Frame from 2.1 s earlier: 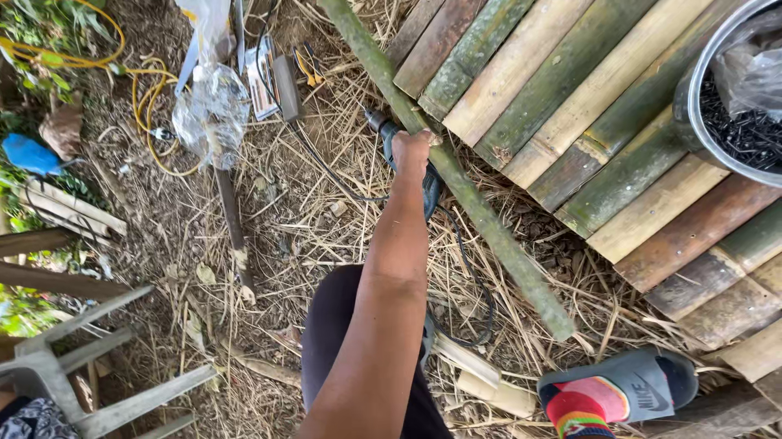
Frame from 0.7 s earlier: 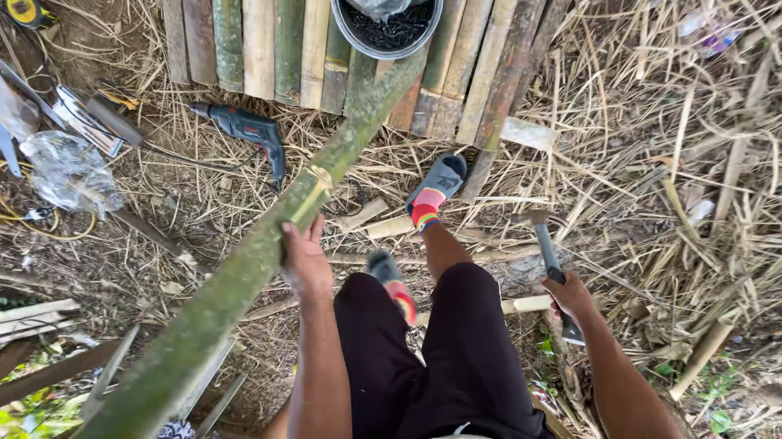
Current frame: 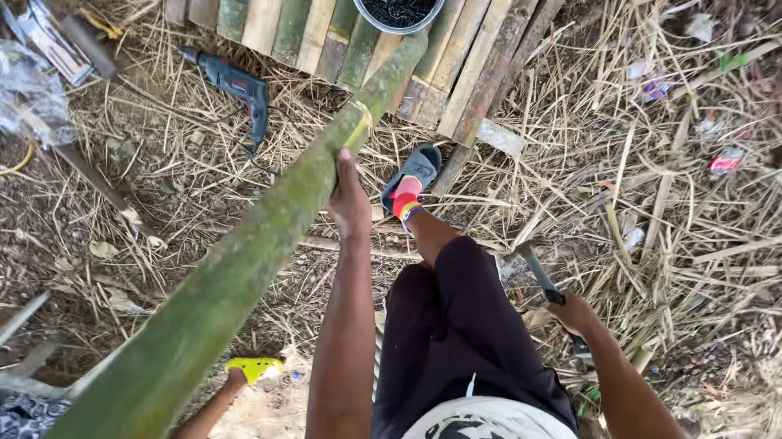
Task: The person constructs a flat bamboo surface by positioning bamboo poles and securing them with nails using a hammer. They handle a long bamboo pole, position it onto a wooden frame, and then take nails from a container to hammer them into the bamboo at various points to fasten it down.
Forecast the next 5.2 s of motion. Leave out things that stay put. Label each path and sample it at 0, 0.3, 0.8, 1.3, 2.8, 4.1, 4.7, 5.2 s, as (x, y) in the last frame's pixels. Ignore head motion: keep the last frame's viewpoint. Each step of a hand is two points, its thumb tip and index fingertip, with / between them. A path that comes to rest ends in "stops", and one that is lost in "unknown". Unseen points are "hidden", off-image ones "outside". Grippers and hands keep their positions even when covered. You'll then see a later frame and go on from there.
long green split bamboo slat: (287, 213) (322, 212) (376, 255) (470, 250) (669, 170) (641, 190) (619, 199) (612, 198)
claw hammer with grey and black handle: (549, 288) (584, 295) (667, 246) (686, 101) (658, 119) (625, 144) outside outside
left hand: (344, 153)/(324, 142) (368, 162)/(354, 154) (369, 249)/(386, 242) (479, 261)/(471, 254) (712, 181)/(721, 153) (719, 213)/(690, 194) (666, 211)/(635, 198) (654, 209)/(629, 195)
right hand: (546, 305)/(554, 310) (578, 311)/(587, 316) (659, 271)/(677, 272) (717, 124)/(719, 115) (599, 118)/(615, 122) (592, 166)/(598, 162) outside outside

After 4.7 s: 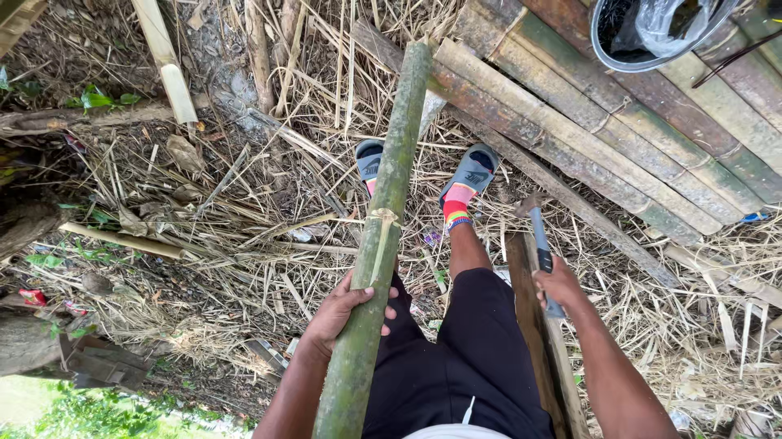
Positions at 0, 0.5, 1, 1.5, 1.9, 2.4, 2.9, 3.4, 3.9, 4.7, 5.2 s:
long green split bamboo slat: (378, 250) (385, 248) (375, 241) (351, 232) (355, 228) (382, 220) (403, 215) (407, 208) (413, 212) (418, 214) (421, 218)
claw hammer with grey and black handle: (542, 250) (566, 246) (565, 260) (599, 252) (541, 67) (433, 44) (405, 38) (424, 39) (425, 44) (415, 52) (431, 69)
left hand: (372, 291)/(377, 261) (379, 286)/(385, 260) (372, 282)/(376, 259) (344, 268)/(355, 244) (353, 270)/(363, 245) (384, 273)/(392, 247) (418, 272)/(418, 251) (424, 266)/(425, 247) (432, 270)/(433, 256) (429, 272)/(429, 251) (435, 271)/(435, 255)
right hand: (535, 275)/(542, 267) (561, 278)/(566, 275) (562, 290)/(571, 288) (595, 294)/(609, 290) (569, 132)/(585, 105) (466, 47)/(470, 32) (447, 56)/(456, 39) (466, 61)/(467, 40) (464, 67)/(468, 47) (463, 62)/(462, 51) (487, 91)/(487, 72)

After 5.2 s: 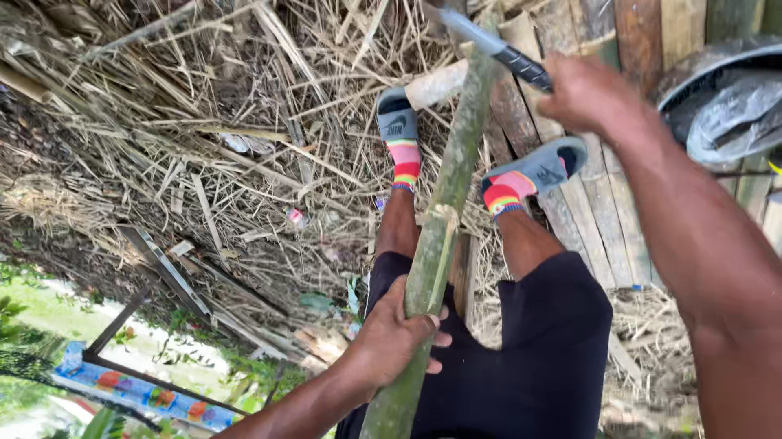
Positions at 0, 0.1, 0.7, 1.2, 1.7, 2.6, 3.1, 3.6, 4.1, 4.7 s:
long green split bamboo slat: (435, 241) (441, 236) (447, 233) (430, 214) (381, 191) (492, 187) (480, 224) (457, 209) (490, 264) (512, 299)
claw hammer with grey and black handle: (503, 54) (499, 42) (481, 68) (488, 160) (493, 222) (423, 220) (415, 217) (375, 206) (308, 237) (278, 266)
left hand: (434, 313)/(432, 286) (434, 315)/(433, 283) (437, 314)/(429, 279) (412, 293)/(388, 264) (372, 258)/(316, 206) (479, 224)/(470, 204) (427, 272)/(448, 265) (332, 358)/(417, 277) (384, 384)/(471, 294) (431, 403)/(475, 342)
right hand: (549, 116)/(558, 94) (536, 109)/(547, 89) (526, 140)/(540, 118) (475, 231)/(483, 228) (442, 257)/(449, 251) (390, 250)/(392, 251) (382, 240)/(385, 239) (360, 240)/(373, 238) (288, 285)/(305, 275) (343, 250)/(356, 248)

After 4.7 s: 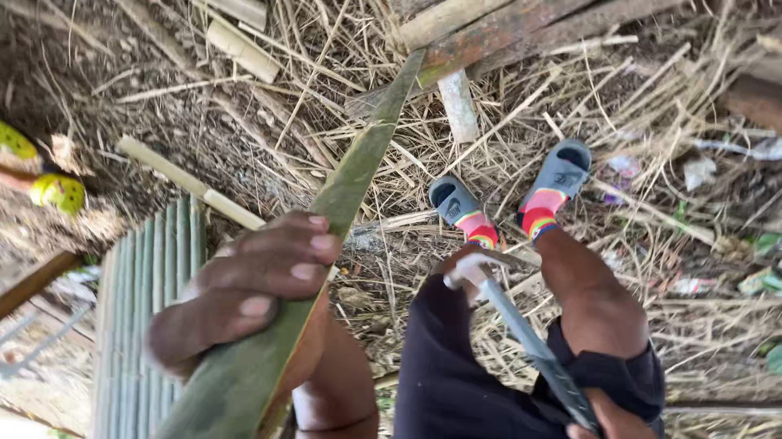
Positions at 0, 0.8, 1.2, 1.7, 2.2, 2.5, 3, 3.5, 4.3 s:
long green split bamboo slat: (336, 207) (409, 131) (395, 157) (411, 213) (420, 281) (374, 366) (310, 329) (326, 223) (320, 324)
claw hammer with grey and black handle: (538, 354) (512, 384) (518, 343) (536, 62) (525, 64) (502, 38) (513, 46) (501, 32) (501, 47)
left hand: (216, 408)/(260, 307) (359, 343)/(359, 314) (374, 340)/(381, 343) (389, 339)/(397, 335) (388, 389)/(387, 346) (374, 404)/(376, 337) (276, 380)/(345, 285) (249, 289)/(271, 230) (284, 368)/(315, 294)
right hand: (570, 278)/(585, 261) (548, 199)/(561, 189) (567, 208)/(581, 202) (552, 120)/(572, 106) (540, 111)/(552, 99) (524, 86)/(534, 72) (524, 81)/(539, 73) (527, 58)/(538, 54) (536, 63)/(543, 58)

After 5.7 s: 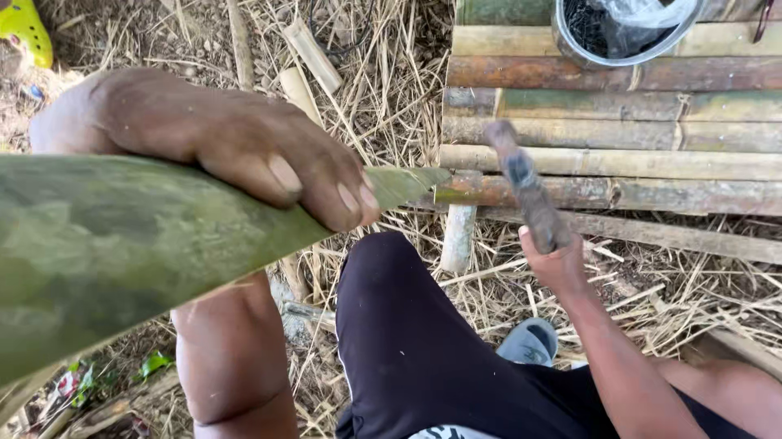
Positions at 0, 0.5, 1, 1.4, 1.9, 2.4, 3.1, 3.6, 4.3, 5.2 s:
long green split bamboo slat: (208, 232) (158, 180) (284, 148) (273, 105) (287, 109) (254, 112) (212, 112) (225, 114) (189, 143) (159, 68)
claw hammer with grey and black handle: (535, 201) (531, 185) (520, 176) (510, 199) (511, 212) (543, 202) (530, 207) (494, 214) (510, 234) (516, 226)
left hand: (151, 244)/(304, 193) (121, 223)/(273, 158) (172, 162)/(148, 93) (174, 93)/(126, 21) (170, 95)/(108, 2) (107, 75)/(62, 1) (55, 28)/outside (141, 83)/(166, 54) (139, 60)/(154, 39) outside
right hand: (526, 235)/(533, 250) (515, 221)/(521, 239) (506, 226)/(516, 243) (503, 231)/(511, 241) (506, 243)/(513, 253) (525, 239)/(535, 252) (514, 245)/(526, 258) (493, 254)/(509, 260) (492, 265)/(501, 277) (508, 263)/(520, 269)

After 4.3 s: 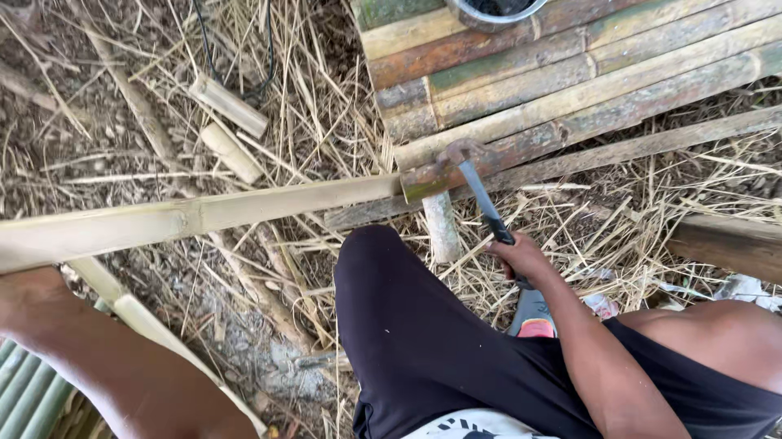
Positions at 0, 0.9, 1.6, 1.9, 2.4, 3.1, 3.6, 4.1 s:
long green split bamboo slat: (147, 223) (80, 153) outside (355, 38) (368, 87) (373, 80) stops
claw hammer with grey and black handle: (489, 211) (491, 202) (540, 136) stops
metal pot of nails: (495, 7) (495, 7) (495, 7) (495, 7) outside (585, 21) stops
left hand: (58, 146)/(67, 119) (88, 42)/(86, 27) outside (357, 50)/(336, 62) (361, 97)/(342, 94) (369, 97)/(344, 92) stops
right hand: (486, 246)/(498, 254) (500, 238)/(513, 239) (574, 144)/(590, 120) (550, 19)/(552, 51) (588, 78)/(590, 102) (574, 38)/(582, 19) (556, 12)/(550, 7) (549, 56)/(552, 36)

